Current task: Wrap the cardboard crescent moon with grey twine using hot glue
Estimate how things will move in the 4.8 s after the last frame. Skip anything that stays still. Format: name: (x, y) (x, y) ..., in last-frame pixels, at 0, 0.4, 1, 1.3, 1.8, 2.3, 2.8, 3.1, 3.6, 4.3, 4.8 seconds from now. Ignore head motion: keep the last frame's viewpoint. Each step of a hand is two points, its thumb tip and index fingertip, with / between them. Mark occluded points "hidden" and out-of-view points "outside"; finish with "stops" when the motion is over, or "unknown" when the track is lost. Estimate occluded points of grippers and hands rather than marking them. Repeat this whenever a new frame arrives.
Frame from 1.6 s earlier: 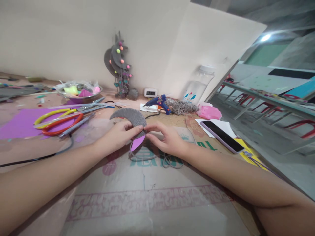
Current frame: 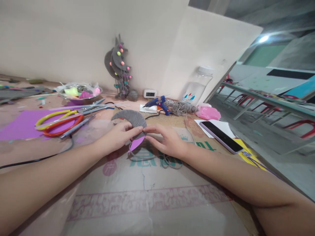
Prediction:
twine-wrapped purple crescent moon: (136, 119) (137, 117) (136, 115) (135, 114) (130, 112) (134, 113) stops
left hand: (144, 128)/(133, 137) (143, 123)/(138, 135) (140, 121)/(137, 133) (140, 119)/(137, 130) (133, 116)/(135, 122) (135, 118)/(139, 123) (136, 118)/(138, 125) stops
right hand: (148, 138)/(143, 131) (154, 127)/(149, 117) (149, 132)/(151, 131) (154, 128)/(148, 126) (151, 128)/(146, 118) (150, 133)/(145, 123) (150, 129)/(148, 124) stops

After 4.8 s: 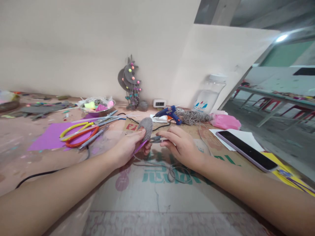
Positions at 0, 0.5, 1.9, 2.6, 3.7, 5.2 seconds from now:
blue hot glue gun: (168, 112) (168, 112) (168, 112) (168, 112) (174, 107) (179, 151)
left hand: (148, 131)/(150, 140) (150, 132)/(150, 142) (155, 133)/(153, 141) (152, 132)/(148, 142) (151, 132)/(148, 143) unknown
right hand: (161, 143)/(158, 136) (162, 141)/(158, 136) (156, 142)/(160, 150) (170, 123)/(172, 128) (170, 116)/(171, 116) (169, 159)/(176, 157)

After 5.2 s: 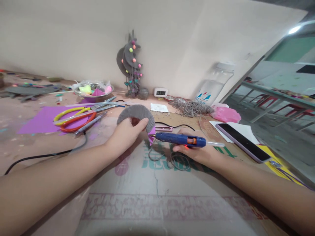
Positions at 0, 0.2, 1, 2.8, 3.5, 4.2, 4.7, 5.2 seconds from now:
blue hot glue gun: (181, 140) (180, 139) (180, 139) (183, 135) (184, 133) (187, 108) (168, 101) (169, 101)
right hand: (171, 147)/(178, 145) (170, 147)/(180, 146) (169, 147)/(177, 146) (173, 141)/(180, 141) (174, 137)/(181, 139) (182, 110)/(181, 114) (167, 104)/(169, 107) (165, 127)/(173, 130)

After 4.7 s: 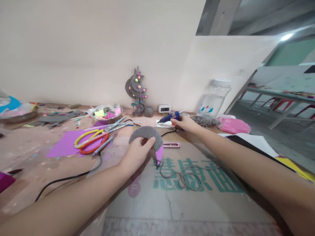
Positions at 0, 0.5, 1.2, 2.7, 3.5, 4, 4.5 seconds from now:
twine-wrapped purple crescent moon: (152, 134) (150, 133) (153, 135) (158, 138) stops
loose grey twine strand: (183, 178) (182, 178) (186, 184) (183, 168) stops
left hand: (155, 137)/(155, 147) (154, 137)/(152, 148) (157, 140)/(155, 149) (162, 142)/(163, 150) (160, 142)/(157, 151) stops
right hand: (171, 121)/(173, 124) (171, 146)/(178, 149) (167, 159)/(164, 160) (171, 146)/(171, 150) (177, 140)/(172, 135) (172, 147)/(167, 141) (169, 154)/(168, 154)

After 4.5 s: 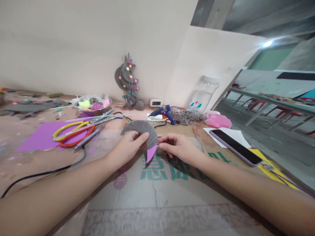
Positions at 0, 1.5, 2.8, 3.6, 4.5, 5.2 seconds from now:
twine-wrapped purple crescent moon: (147, 128) (155, 128) (152, 129) stops
left hand: (150, 133)/(147, 143) (156, 142)/(152, 153) (153, 140)/(148, 149) (154, 141)/(148, 151) (155, 143)/(148, 153) (153, 137)/(149, 151)
right hand: (158, 145)/(157, 145) (164, 136)/(164, 142) (157, 148)/(155, 148) (162, 140)/(163, 149) (160, 145)/(163, 150) (161, 140)/(162, 145)

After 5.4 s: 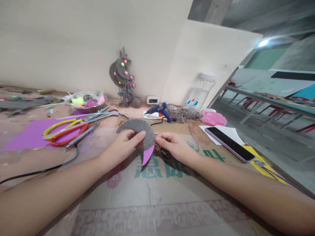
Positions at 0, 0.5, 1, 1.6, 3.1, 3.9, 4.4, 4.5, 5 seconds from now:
small pink thread snips: (159, 136) (159, 136) (159, 135) (164, 123) (163, 143) (161, 145) (162, 147) (159, 150) (154, 152)
loose grey twine strand: (166, 155) (167, 144) (166, 155) stops
left hand: (146, 131)/(142, 144) (140, 127)/(133, 138) (144, 130)/(139, 145) (143, 130)/(141, 143) (146, 132)/(142, 145) (147, 133)/(143, 146) (147, 134)/(142, 148) (147, 135)/(141, 149) (148, 136)/(143, 152)
right hand: (155, 137)/(155, 145) (167, 123)/(167, 131) (158, 137)/(149, 130) (171, 124)/(162, 124) (162, 145)/(157, 140) (162, 145)/(157, 141) (163, 147)/(158, 139) (160, 150)/(156, 142) (158, 150)/(156, 145)

